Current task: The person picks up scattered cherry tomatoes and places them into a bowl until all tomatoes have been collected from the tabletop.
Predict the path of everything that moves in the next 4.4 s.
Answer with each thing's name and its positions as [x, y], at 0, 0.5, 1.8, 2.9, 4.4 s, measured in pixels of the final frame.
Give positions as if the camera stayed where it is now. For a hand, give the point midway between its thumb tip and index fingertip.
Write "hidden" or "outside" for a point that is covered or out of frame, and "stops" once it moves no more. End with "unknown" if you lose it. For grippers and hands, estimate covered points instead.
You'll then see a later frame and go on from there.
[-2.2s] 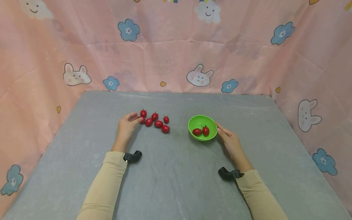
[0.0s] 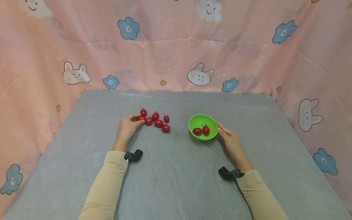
red cherry tomato: [141, 119] [141, 118] [164, 115] [181, 114] [198, 116]
left hand: [148, 118] [148, 117] [171, 113] [188, 113] [204, 115]

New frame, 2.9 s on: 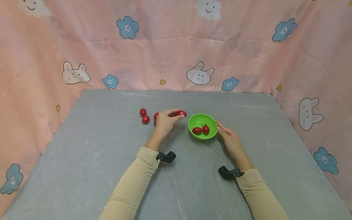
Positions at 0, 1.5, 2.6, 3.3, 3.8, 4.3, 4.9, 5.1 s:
red cherry tomato: [181, 114] [197, 115] [200, 120] [200, 121] [199, 122] [199, 123] [197, 126] [197, 126]
left hand: [188, 113] [203, 114] [208, 119] [206, 120] [207, 121] [206, 121] [200, 118] [195, 117]

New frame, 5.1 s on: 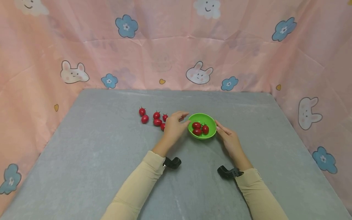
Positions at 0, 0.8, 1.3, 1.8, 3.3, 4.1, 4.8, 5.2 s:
red cherry tomato: [145, 119] [145, 119] [145, 119] [145, 119] [145, 119] [149, 117] [163, 116] [169, 116]
left hand: [195, 117] [169, 115] [157, 113] [151, 113] [152, 117] [155, 116] [169, 115] [176, 115]

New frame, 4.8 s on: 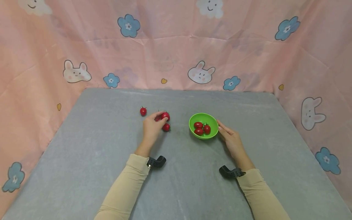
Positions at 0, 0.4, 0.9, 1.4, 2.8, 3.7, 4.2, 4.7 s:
red cherry tomato: [165, 116] [171, 116] [181, 116] [194, 118] [204, 126] stops
left hand: [171, 115] [178, 115] [187, 115] [200, 118] [210, 125] [201, 122] [184, 119] [177, 119]

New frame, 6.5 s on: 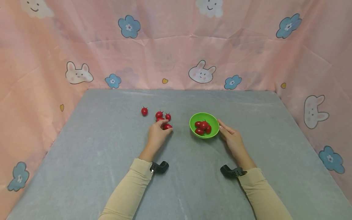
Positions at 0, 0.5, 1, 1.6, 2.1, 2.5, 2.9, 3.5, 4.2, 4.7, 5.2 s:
red cherry tomato: [167, 127] [167, 127] [168, 125] [173, 120] [182, 117] [189, 117] [193, 117] [198, 122] [199, 125] stops
left hand: [176, 125] [176, 125] [176, 124] [181, 118] [190, 116] [196, 115] [202, 116] [207, 120] [207, 124] stops

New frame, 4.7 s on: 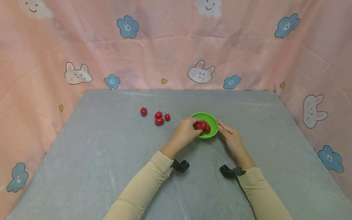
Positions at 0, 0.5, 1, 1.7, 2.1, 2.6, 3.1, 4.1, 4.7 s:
left hand: [207, 126] [206, 126] [198, 121] [184, 116] [175, 115] [169, 114] [168, 117] [167, 120] [166, 120]

